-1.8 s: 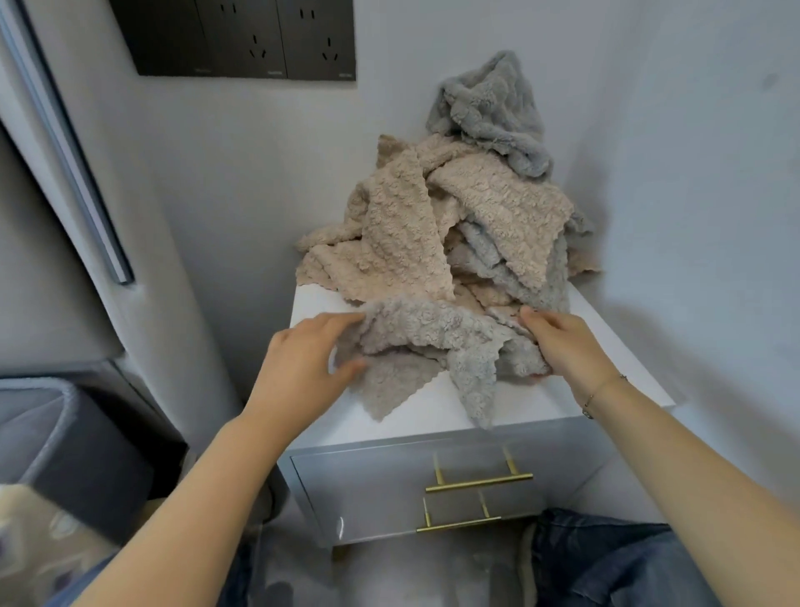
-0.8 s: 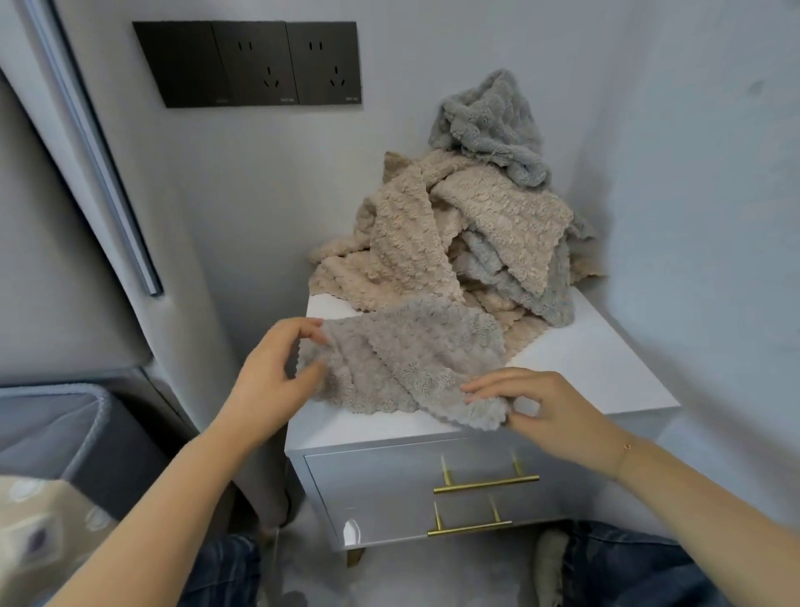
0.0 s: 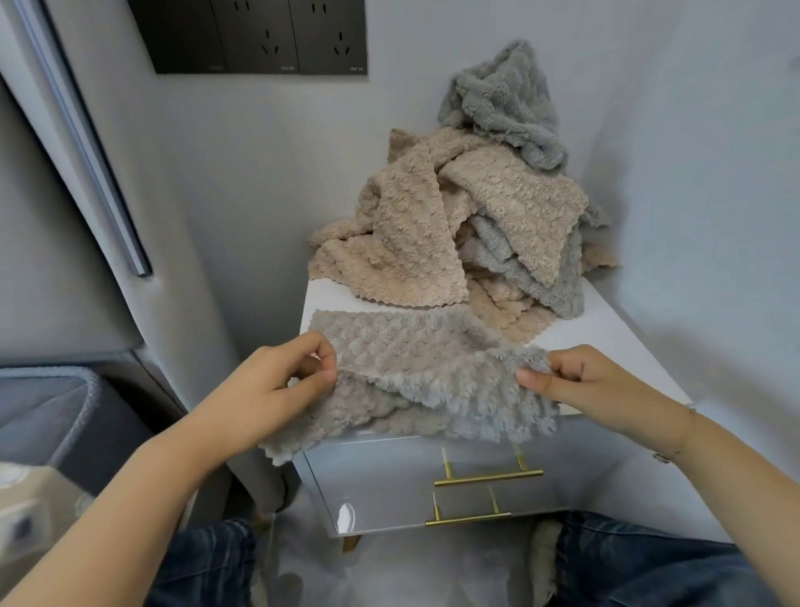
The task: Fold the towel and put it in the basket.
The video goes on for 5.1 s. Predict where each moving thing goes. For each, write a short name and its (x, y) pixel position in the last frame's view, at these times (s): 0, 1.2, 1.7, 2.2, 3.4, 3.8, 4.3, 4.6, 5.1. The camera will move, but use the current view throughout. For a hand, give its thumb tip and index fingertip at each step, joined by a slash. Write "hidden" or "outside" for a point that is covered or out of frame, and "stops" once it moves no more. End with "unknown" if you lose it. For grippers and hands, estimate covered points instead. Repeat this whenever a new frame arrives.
light grey towel: (412, 378) (405, 384) (388, 374) (397, 343) (364, 346) (371, 356) (376, 362) (376, 362) (381, 387)
left hand: (342, 370)/(334, 380) (321, 326)/(300, 335) (308, 328)/(287, 329) (369, 306)/(371, 274) (338, 397)/(336, 384) (357, 456)/(364, 414) (354, 381)/(350, 397) (341, 383)/(350, 374) (349, 444)/(358, 411)
right hand: (514, 370)/(562, 413) (486, 347)/(519, 358) (469, 375)/(449, 367) (478, 420)/(434, 373) (416, 384)/(417, 373) (413, 434)/(400, 401) (422, 385)/(422, 367) (410, 404)/(404, 379) (430, 429)/(422, 386)

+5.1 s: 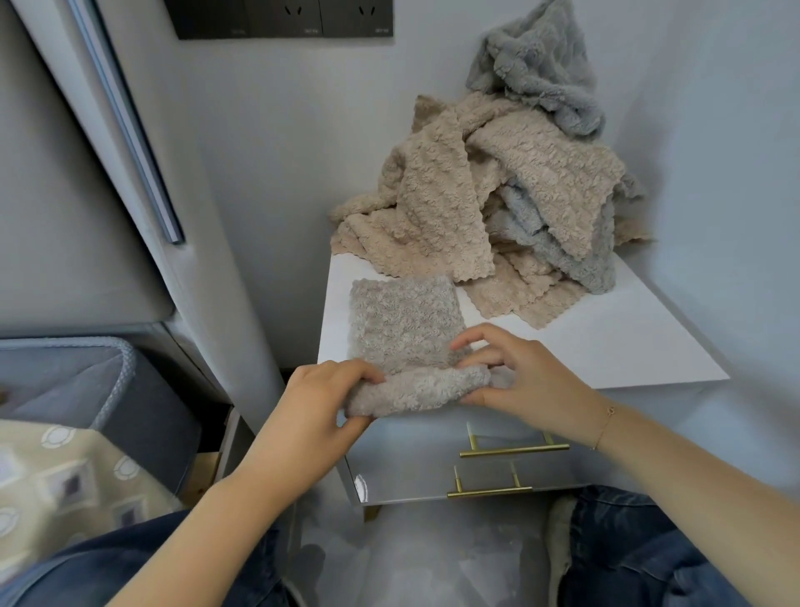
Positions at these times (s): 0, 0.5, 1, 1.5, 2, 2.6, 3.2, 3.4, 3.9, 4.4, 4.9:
light grey towel: (409, 357) (410, 340) (402, 338) (414, 357) (413, 351) (419, 329) (420, 326) (430, 326) (639, 379) outside outside
left hand: (377, 413)/(386, 380) (379, 337)/(347, 374) (369, 336)/(367, 328) (402, 397)/(401, 358) (393, 337)/(377, 339) (396, 360)/(393, 312) (412, 315)/(402, 309) (423, 317)/(411, 302) (596, 383)/(593, 320) outside outside
right hand: (458, 399)/(450, 356) (458, 349)/(490, 371) (436, 369)/(427, 335) (452, 363)/(440, 340) (448, 330)/(440, 328) (434, 317)/(429, 311) (435, 345)/(428, 290) (450, 344)/(441, 294) (633, 383)/(597, 344) outside outside

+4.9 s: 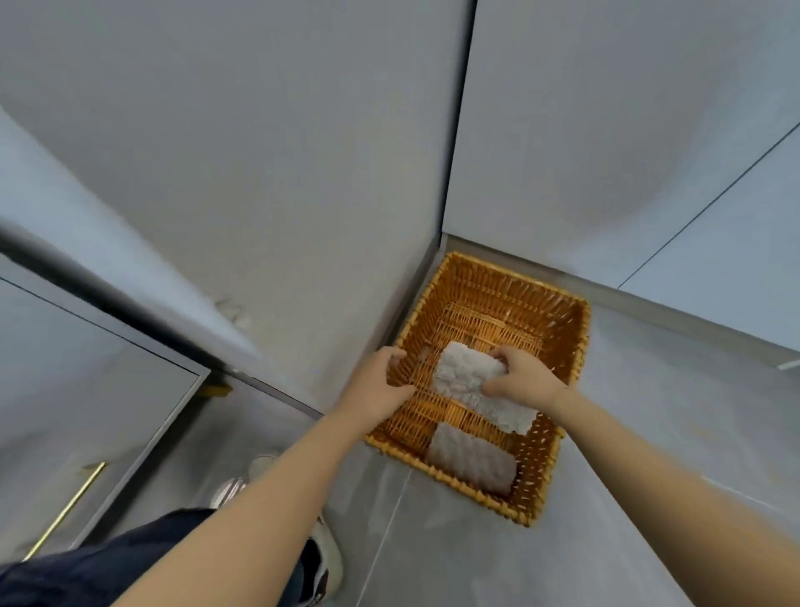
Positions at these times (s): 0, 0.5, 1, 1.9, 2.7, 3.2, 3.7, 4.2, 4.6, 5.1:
light grey towel: (484, 386) (491, 413) (488, 427) (486, 426) (473, 469) (473, 469) hidden hidden hidden hidden
left hand: (417, 386)/(405, 349) (407, 426)/(394, 381) (408, 429)/(396, 387) (413, 434)/(400, 389) (370, 403)/(371, 377) outside outside outside outside outside
right hand: (478, 389)/(485, 369) (498, 416)/(495, 394) (491, 442)/(493, 413) (444, 442)/(454, 401) (418, 424)/(413, 412) (41, 435)/(16, 427) outside outside outside outside

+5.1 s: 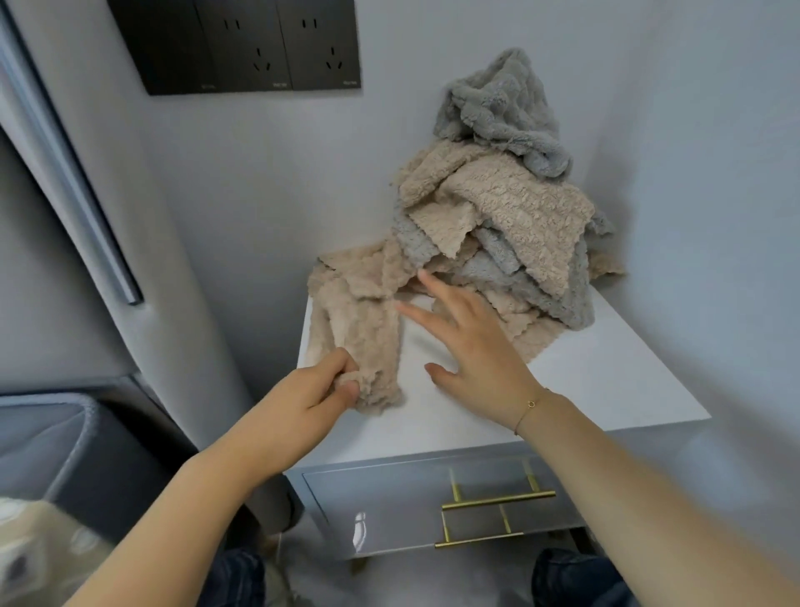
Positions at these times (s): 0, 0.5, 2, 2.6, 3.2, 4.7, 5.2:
beige towel: (360, 332) (339, 366) (395, 292) (401, 409) (395, 390) (372, 386) (377, 392)
left hand: (360, 380)/(350, 398) (349, 425)/(351, 387) (311, 299)/(320, 283) (313, 482)/(322, 462) (303, 377)/(306, 389) (271, 378)/(266, 389) (276, 383)/(273, 391)
right hand: (431, 363)/(403, 303) (384, 378)/(380, 373) (468, 283)/(457, 251) (507, 457)/(481, 443) (481, 346)/(483, 346) (463, 393)/(483, 388) (509, 368)/(511, 386)

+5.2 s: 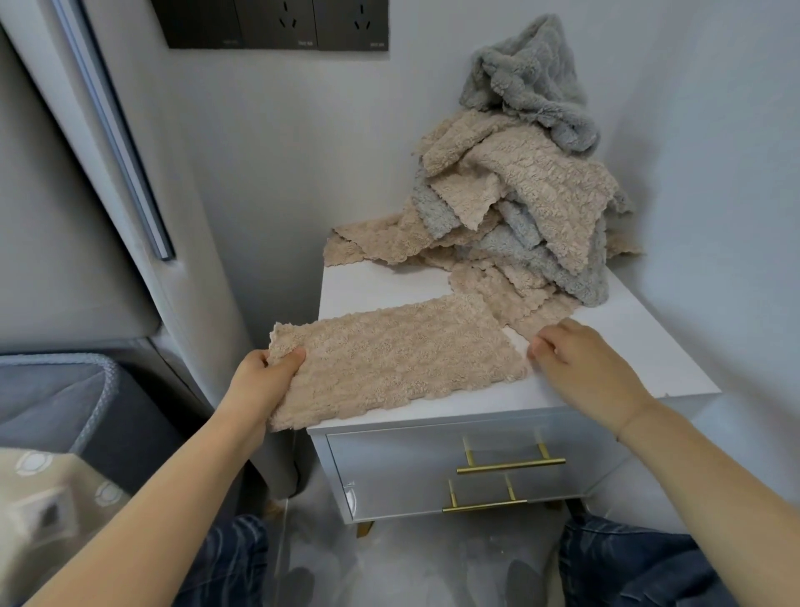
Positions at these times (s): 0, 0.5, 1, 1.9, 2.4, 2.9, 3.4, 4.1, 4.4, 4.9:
beige towel: (398, 360) (372, 356) (379, 357) (408, 357) (413, 357) (409, 359) (407, 356) (408, 351) (407, 350) (407, 364)
left hand: (302, 346)/(297, 356) (302, 346)/(298, 341) (317, 400)/(323, 354) (364, 446)/(390, 379) (381, 458)/(385, 420) (364, 424)/(360, 424) (357, 434)/(371, 413) (360, 390)/(364, 371) (369, 431)/(382, 398) (386, 419)/(386, 399)
right hand: (532, 339)/(533, 357) (435, 347)/(440, 326) (444, 313)/(432, 298) (454, 428)/(440, 387) (452, 442)/(437, 397) (435, 473)/(428, 400) (441, 428)/(447, 419) (447, 389)/(459, 374) (453, 435)/(439, 401) (461, 412)/(460, 417)

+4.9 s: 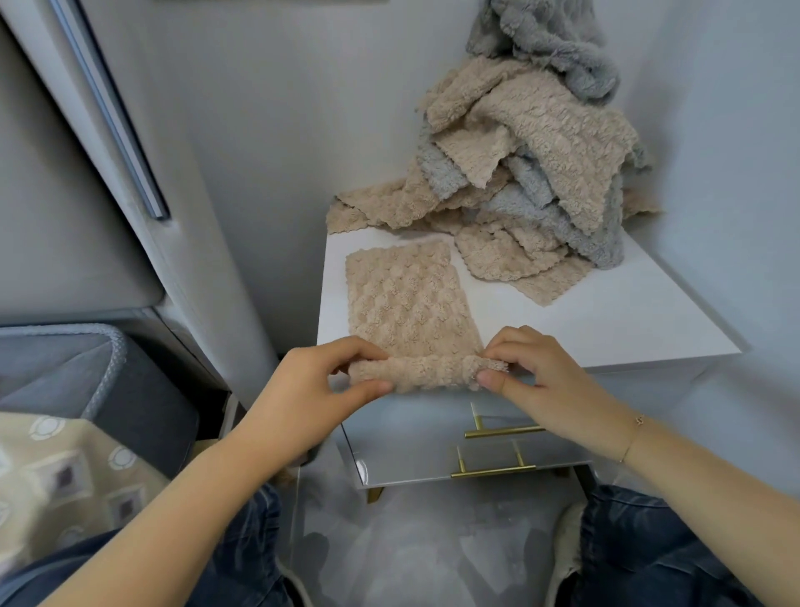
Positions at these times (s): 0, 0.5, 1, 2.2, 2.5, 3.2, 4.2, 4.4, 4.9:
beige towel: (412, 325) (412, 320) (409, 325) (397, 327) (404, 337) (405, 341) (398, 334) (397, 334) (377, 314)
left hand: (392, 380)/(392, 360) (374, 346)/(380, 341) (386, 392)/(390, 366) (364, 357)/(383, 344) (382, 392)/(386, 357) (379, 332)/(375, 351) (390, 377)/(376, 330) (375, 347)/(363, 337) (346, 295)/(335, 286)
right hand: (469, 373)/(468, 378) (459, 343)/(480, 336) (466, 376)/(448, 350) (448, 348)/(432, 336) (444, 383)/(432, 345) (442, 333)/(450, 320) (430, 334)/(421, 312) (423, 307)/(416, 287) (413, 331)/(402, 280)

